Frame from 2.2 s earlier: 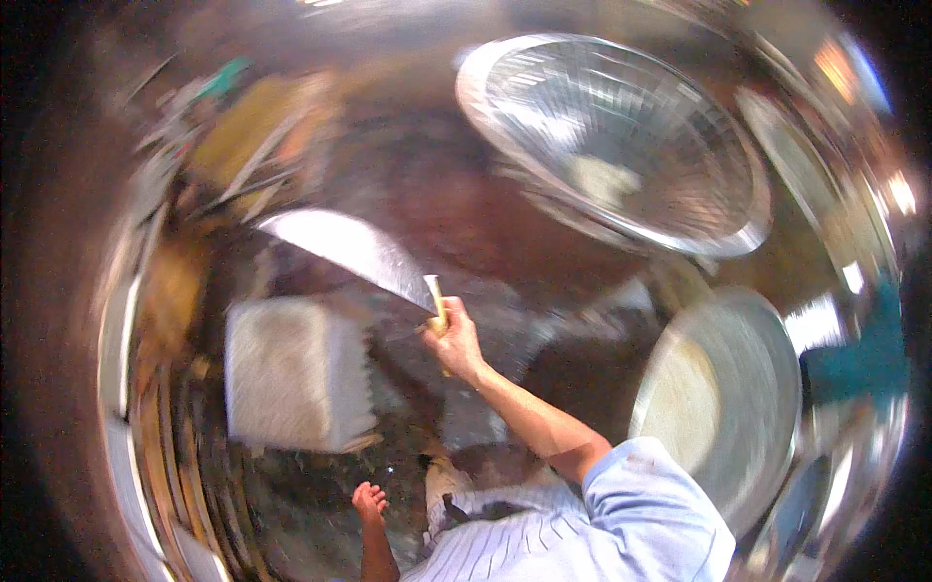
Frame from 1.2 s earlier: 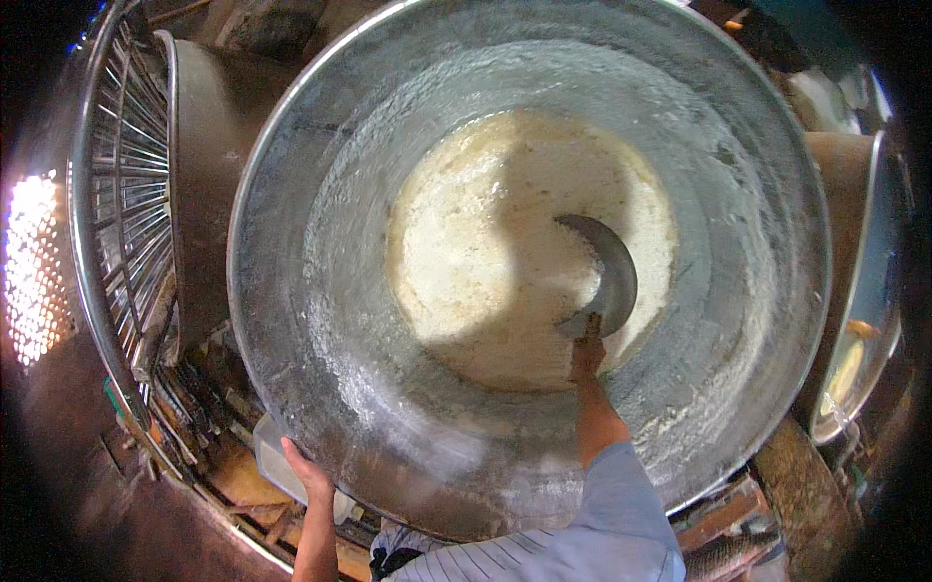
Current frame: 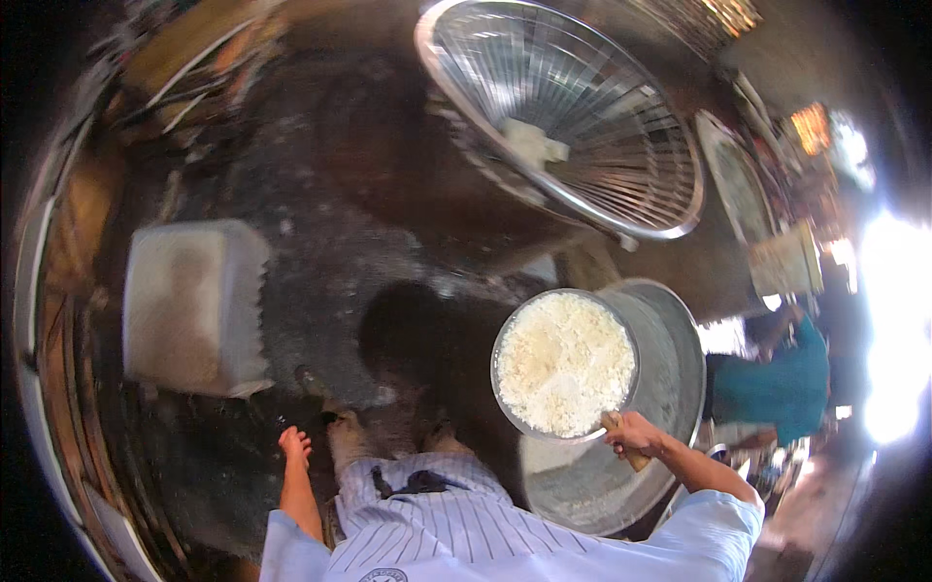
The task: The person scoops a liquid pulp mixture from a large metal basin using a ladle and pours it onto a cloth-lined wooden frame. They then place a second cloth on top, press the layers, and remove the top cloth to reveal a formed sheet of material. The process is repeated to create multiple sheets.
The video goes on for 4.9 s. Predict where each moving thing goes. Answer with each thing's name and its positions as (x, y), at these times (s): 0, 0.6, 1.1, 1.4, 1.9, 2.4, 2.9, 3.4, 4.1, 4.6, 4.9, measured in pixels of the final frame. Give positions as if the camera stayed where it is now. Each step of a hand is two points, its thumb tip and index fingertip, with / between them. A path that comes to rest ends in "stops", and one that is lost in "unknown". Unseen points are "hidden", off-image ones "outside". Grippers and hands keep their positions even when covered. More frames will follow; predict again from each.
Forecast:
metal ladle with wooden handle: (565, 364) (236, 308) (191, 304) (198, 260) (530, 298) (552, 466) (583, 391) (634, 379) (427, 359) (226, 322) (219, 319)
left hand: (294, 428)/(295, 426) (257, 491)/(265, 490) (314, 531)/(322, 530) (272, 502)/(276, 502) (396, 359)/(396, 357) (526, 342)/(510, 343) (511, 343)/(491, 337) (538, 351)/(535, 350) (291, 514)/(293, 510) (341, 561)/(350, 554) (352, 551)/(362, 548)
right hand: (607, 440)/(609, 436) (266, 368)/(272, 369) (213, 345)/(215, 349) (220, 302)/(236, 293) (554, 349)/(558, 341) (512, 445)/(516, 448) (557, 408)/(556, 409) (614, 434)/(618, 434) (498, 437)/(506, 433) (271, 364)/(273, 364) (264, 351)/(266, 351)

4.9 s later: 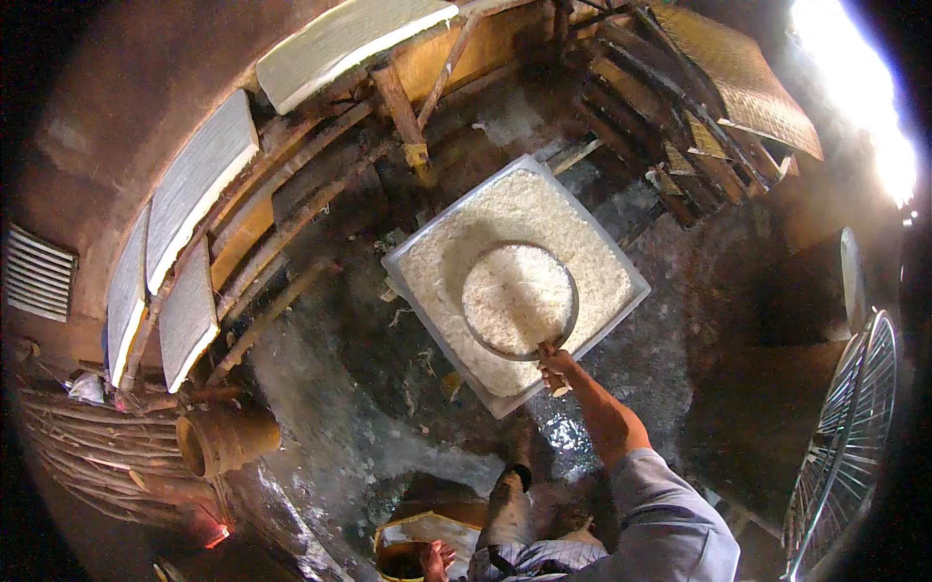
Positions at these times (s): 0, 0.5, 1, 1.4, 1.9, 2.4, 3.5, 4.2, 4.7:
metal ladle with wooden handle: (520, 301) (649, 287) (700, 578) (661, 570) (649, 517) outside (571, 304) (560, 274) (808, 352)
left hand: (433, 534)/(438, 535) (437, 467)/(437, 461) (696, 548)/(690, 542) (705, 555)/(695, 541) (707, 565)/(694, 556) (710, 560)/(709, 551) (540, 414)/(521, 385) (537, 411)/(516, 385) (635, 460)/(636, 446)
right hand: (537, 363)/(537, 364) (631, 353)/(653, 350) outside outside (616, 543)/(615, 543) outside (556, 382)/(557, 387) (565, 333)/(567, 337) (758, 457)/(773, 448)

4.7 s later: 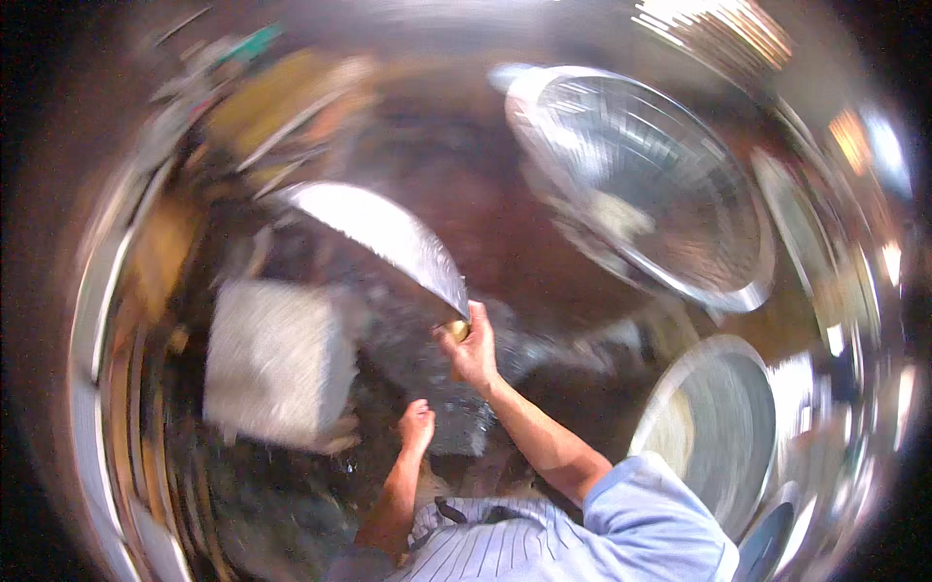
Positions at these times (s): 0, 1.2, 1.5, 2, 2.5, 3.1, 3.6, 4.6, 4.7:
metal ladle with wooden handle: (379, 240) (621, 501) (650, 489) (693, 416) (406, 396) (281, 385) (297, 378) hidden hidden
white straining cloth: (280, 362) (280, 362) (280, 362) (280, 362) (280, 362) (281, 390) (279, 392) stops
left hand: (430, 412)/(424, 403) (583, 391)/(554, 380) (598, 400)/(579, 399) (453, 446)/(446, 440) (377, 504)/(380, 500) (334, 464)/(338, 447) (355, 470)/(355, 449) (367, 464)/(374, 460) (367, 468)/(372, 463)
right hand: (447, 330)/(456, 311) (594, 502)/(588, 503) (620, 510)/(619, 513) (663, 486)/(666, 487) (448, 470)/(454, 467) (317, 407)/(321, 400) (335, 388)/(339, 385) (591, 402)/(586, 387) (581, 410)/(576, 396)

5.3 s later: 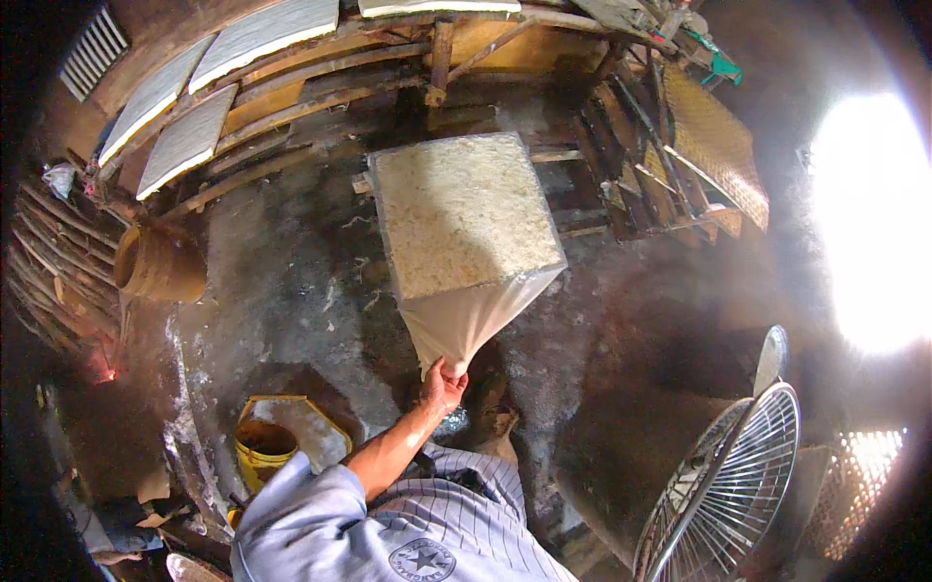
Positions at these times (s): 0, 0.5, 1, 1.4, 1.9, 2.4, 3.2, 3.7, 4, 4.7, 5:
white straining cloth: (463, 244) (503, 219) (494, 246) (471, 217) (462, 215) (460, 201) (456, 180) (448, 139) (454, 151) (460, 199) (470, 202)
left hand: (443, 357)/(447, 357) (417, 363)/(421, 363) (380, 379)/(368, 375) (343, 234)/(332, 227) (351, 219)/(348, 219) (369, 160)/(367, 165) (403, 137)/(404, 149) (355, 95)/(349, 91) (343, 128)/(339, 122) (394, 283)/(388, 273) (398, 271)/(397, 265)
right hand: (567, 493)/(571, 489) (495, 327)/(474, 323) (622, 289)/(617, 287) (602, 186)/(600, 182) (563, 169)/(564, 168) (519, 142)/(518, 143) (480, 130)/(482, 132) (525, 82)/(524, 79) (575, 116)/(574, 110) (567, 256)/(570, 244) (555, 239)/(556, 232)

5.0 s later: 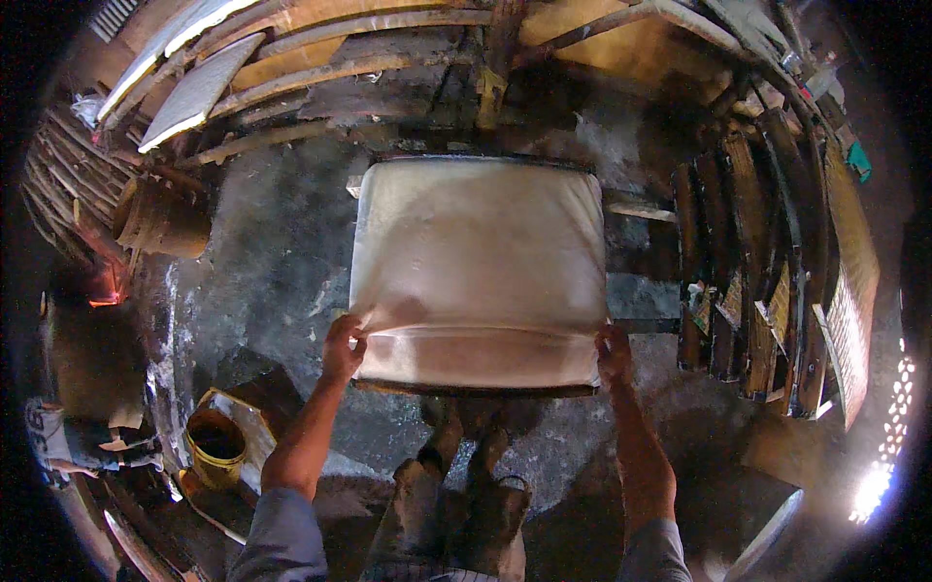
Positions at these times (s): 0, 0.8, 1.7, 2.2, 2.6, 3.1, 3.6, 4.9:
white straining cloth: (478, 276) (474, 300) (455, 198) (452, 276) (465, 255) (511, 271) stops
woven bamboo mat: (852, 291) (852, 291) (852, 291) (852, 291) (852, 291) (852, 291) (855, 288) (482, 272)
left hand: (361, 335)/(360, 329) (348, 397)/(346, 390) (256, 83)/(256, 71) (270, 319)/(269, 304) (317, 366)/(317, 351) (601, 392)/(590, 404) (833, 283)/(822, 256) (370, 363)/(366, 359)
right hand: (598, 340)/(603, 330) (609, 406)/(611, 402) (739, 113)/(726, 100) (684, 320)/(690, 306) (634, 372)/(640, 363) (581, 466)/(579, 461) (761, 481)/(762, 474) (600, 384)/(606, 373)

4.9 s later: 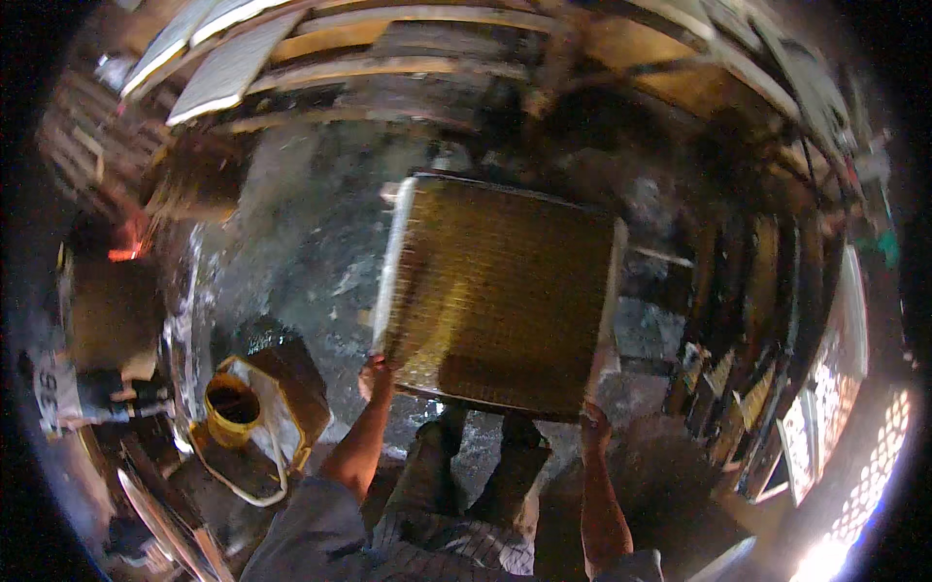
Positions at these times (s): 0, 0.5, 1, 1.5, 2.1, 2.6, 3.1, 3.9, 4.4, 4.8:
white straining cloth: (390, 276) (586, 319) (565, 320) (553, 314) (403, 289) (394, 286) (438, 301) (438, 301) (438, 301) hidden
woven bamboo mat: (499, 298) (473, 298) (473, 298) (473, 298) (473, 298) (473, 298) (473, 298) (473, 298) (473, 298) hidden
square wooden lid with battens: (830, 378) (830, 378) (830, 378) (830, 378) (830, 378) (830, 378) (830, 378) (831, 401) (646, 418) (521, 327)
left hand: (386, 363)/(383, 358) (603, 258)/(613, 236) (617, 240)/(614, 231) (479, 247)/(488, 246) (399, 362)/(399, 365) (383, 353)/(380, 345) (470, 404)/(469, 375) (775, 368)/(751, 352) (483, 455)/(472, 451) (398, 385)/(384, 382)
right hand: (584, 416)/(592, 407) (589, 372)/(582, 374) (599, 370)/(597, 361) (507, 403)/(513, 383) (404, 204)/(403, 188) (394, 209)/(401, 203) (576, 367)/(573, 356) (713, 525)/(713, 524) (714, 510)/(712, 497) (642, 413)/(630, 407)

